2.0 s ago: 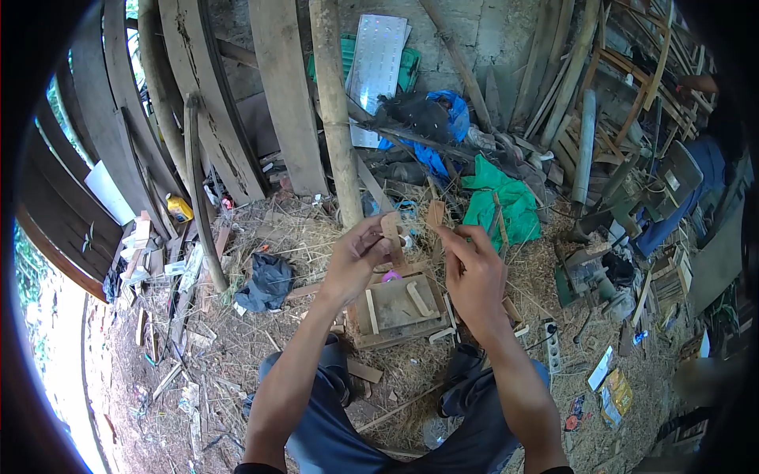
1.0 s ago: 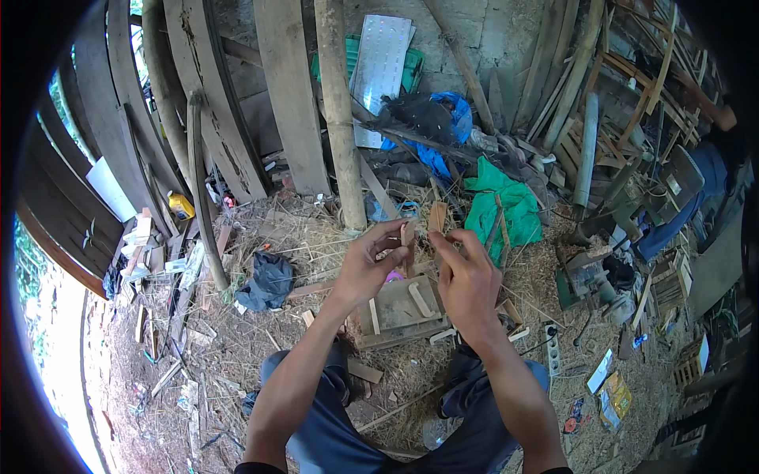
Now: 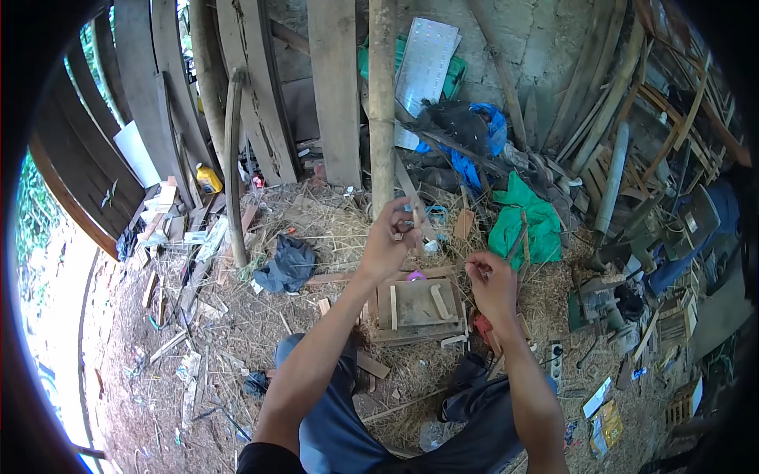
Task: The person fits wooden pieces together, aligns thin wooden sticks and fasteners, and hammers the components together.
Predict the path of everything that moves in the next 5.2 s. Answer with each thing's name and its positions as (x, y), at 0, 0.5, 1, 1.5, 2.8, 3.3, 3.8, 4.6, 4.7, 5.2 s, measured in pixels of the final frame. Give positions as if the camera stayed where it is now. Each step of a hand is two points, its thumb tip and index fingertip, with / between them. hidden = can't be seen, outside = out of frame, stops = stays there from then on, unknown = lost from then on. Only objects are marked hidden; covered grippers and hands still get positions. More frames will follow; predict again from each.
flat hook-shaped wooden piece: (417, 230) (402, 236) (411, 244) (425, 298) (423, 299) (427, 307) stops
left hand: (418, 232)/(409, 200) (397, 230)/(393, 213) (401, 232)/(401, 228) (403, 281)/(409, 271) (404, 308)/(417, 291) (239, 268)/(238, 259) (275, 316)/(266, 294) (274, 309)/(275, 299) (275, 308)/(273, 295) (268, 299)/(272, 279)
right hand: (473, 265)/(475, 258) (419, 297)/(420, 295) (439, 259)/(429, 264) (431, 312)/(433, 311) (428, 315)/(428, 302) (276, 268)/(270, 260) (297, 296)/(285, 285) (303, 297)/(289, 286) (298, 300)/(285, 287) (307, 278)/(296, 267)

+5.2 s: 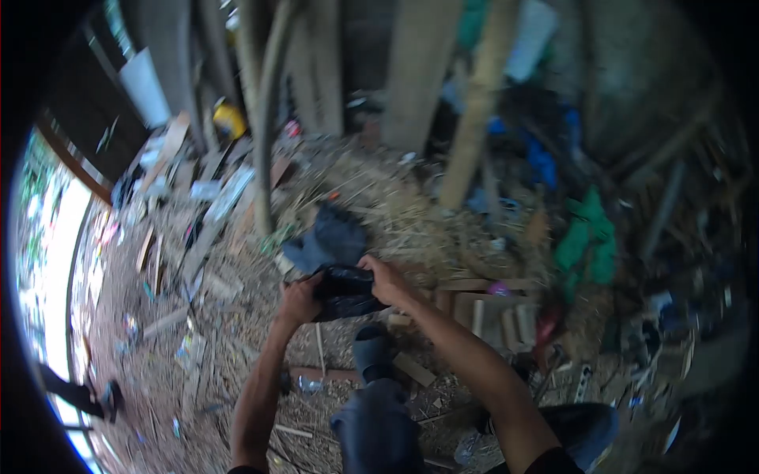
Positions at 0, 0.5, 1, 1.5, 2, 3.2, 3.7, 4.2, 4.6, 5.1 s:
black plastic bag: (346, 293) (628, 343) (590, 410) (568, 416) stops
handful of small nails: hidden hidden hidden hidden hidden (569, 406) (552, 352) stops
left hand: (315, 301)/(321, 273) (608, 328)/(626, 306) (582, 397)/(595, 390) (562, 407)/(562, 405) (559, 405)/(557, 404) (574, 407)/(583, 398) (560, 350)/(563, 345) (563, 354)/(558, 354) (561, 352)/(559, 351) (575, 353)/(576, 350)
right hand: (377, 280)/(363, 264) (646, 357)/(656, 339) (596, 420)/(601, 413) (568, 421)/(570, 416) (561, 419)/(568, 412) (581, 409)/(578, 405) (563, 353)/(562, 348) (562, 364)/(566, 362) stops

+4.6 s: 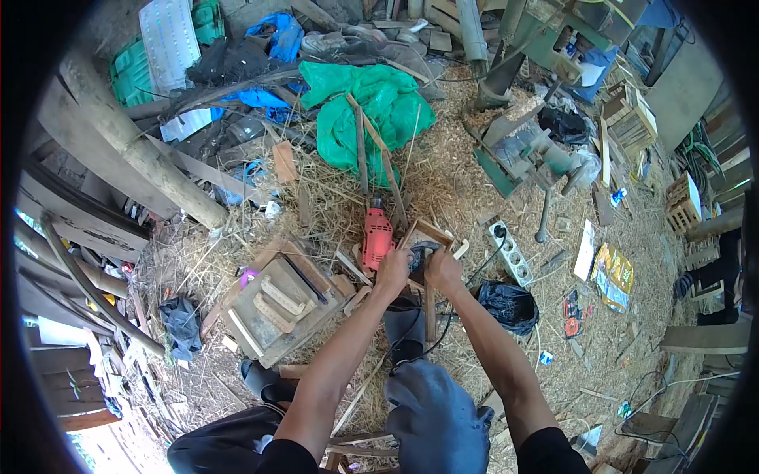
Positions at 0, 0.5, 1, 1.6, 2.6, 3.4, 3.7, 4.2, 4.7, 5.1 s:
flat hook-shaped wooden piece: (273, 313) (273, 313) (273, 313) (271, 316) (100, 291) (103, 300) (104, 300) (111, 297) (154, 299) (176, 306)
claw hammer with wooden handle: (429, 292) (443, 284) (252, 336) (278, 341) (103, 390) (112, 399) (115, 396) (121, 391) (193, 351) (241, 353)
left hand: (410, 258)/(411, 256) (394, 264)/(396, 259) (173, 310)/(167, 300) (189, 332)/(194, 324) (84, 354)/(80, 337) (91, 341)/(85, 327) (93, 340)/(84, 330) (99, 338)/(92, 324) (138, 328)/(136, 312) (155, 322)/(154, 310)
right hand: (425, 262)/(437, 259) (427, 266)/(433, 265) (213, 296)/(238, 291) (276, 338)/(277, 317) (94, 347)/(95, 323) (99, 356)/(101, 335) (103, 357)/(105, 340) (110, 353)/(112, 338) (170, 319)/(180, 306) (211, 338)/(229, 322)

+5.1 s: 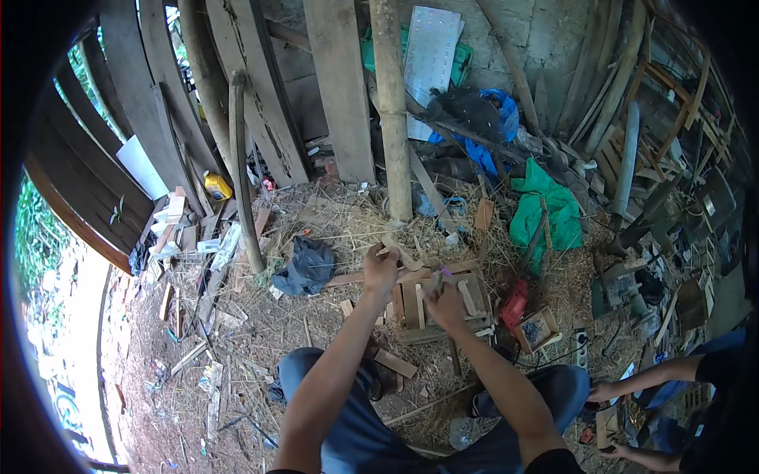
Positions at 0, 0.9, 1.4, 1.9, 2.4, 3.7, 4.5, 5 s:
flat hook-shaped wooden piece: (401, 252) (429, 259) (423, 261) (423, 262) (426, 260) (427, 262) stops
thin wooden stick: (420, 306) (429, 279) (425, 279) (424, 279) (426, 277) (427, 278) (428, 278) (436, 282)
claw hammer with wooden handle: (445, 314) (448, 286) (445, 286) (444, 285) (445, 284) (445, 284) (447, 283) (462, 294)
left hand: (396, 250)/(395, 242) (425, 260)/(429, 258) (418, 260)/(419, 258) (418, 260)/(420, 258) (421, 260)/(422, 257) (421, 265)/(421, 259) (426, 267)/(427, 261) (430, 265)/(430, 263)
right hand: (420, 292)/(435, 290) (437, 283)/(443, 279) (434, 285)/(441, 281) (432, 283)/(441, 280) (434, 282)/(441, 278) (434, 282)/(441, 277) (436, 283)/(443, 278) (448, 276)/(454, 274)

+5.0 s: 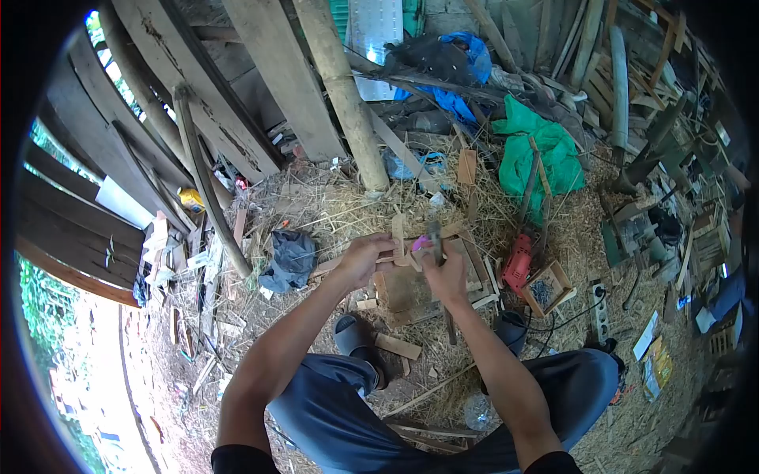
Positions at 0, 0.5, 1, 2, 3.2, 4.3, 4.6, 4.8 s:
flat hook-shaped wooden piece: (398, 239) (413, 235) (425, 213) (437, 201) (421, 211) (407, 236) (413, 240) (411, 243)
thin wooden stick: (409, 261) (414, 264) (419, 258) (438, 236) (430, 232) (413, 261) stops
claw hammer with wooden handle: (441, 270) (441, 271) (470, 246) (506, 244) (483, 230) (440, 242) stops
left hand: (396, 243)/(399, 239) (409, 244)/(408, 237) (423, 227)/(424, 217) (441, 243)/(443, 222) (432, 232)/(416, 204) (413, 247)/(402, 217) (414, 249)/(408, 240) (415, 252)/(414, 243)
right hand: (420, 252)/(429, 248) (414, 250)/(420, 254) (448, 219)/(442, 216) (468, 227)/(463, 203) (451, 232)/(453, 209) (431, 250)/(437, 237) stops

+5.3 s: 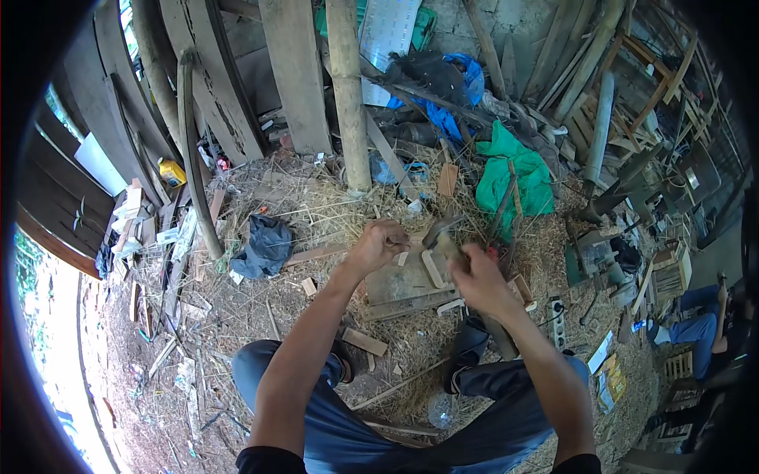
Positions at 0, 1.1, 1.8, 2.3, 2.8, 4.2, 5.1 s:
flat hook-shaped wooden piece: (404, 239) (404, 242) (405, 243) (406, 243) (408, 243) (418, 200) (404, 238)
thin wooden stick: (402, 257) (400, 257) (401, 258) (402, 258) (402, 258) (432, 238) (405, 253)
claw hammer with wooden handle: (465, 268) (438, 258) (437, 258) (440, 256) (439, 255) (474, 255) (456, 260)
left hand: (409, 248)/(404, 241) (401, 249)/(401, 238) (399, 250)/(400, 239) (398, 251)/(399, 240) (399, 250)/(399, 240) (410, 216)/(404, 206) (401, 246)/(395, 236)
right hand: (453, 259)/(459, 248) (432, 266)/(435, 244) (429, 269)/(433, 247) (432, 267)/(436, 243) (434, 266)/(437, 243) (448, 255)/(470, 237) (449, 248)/(455, 243)

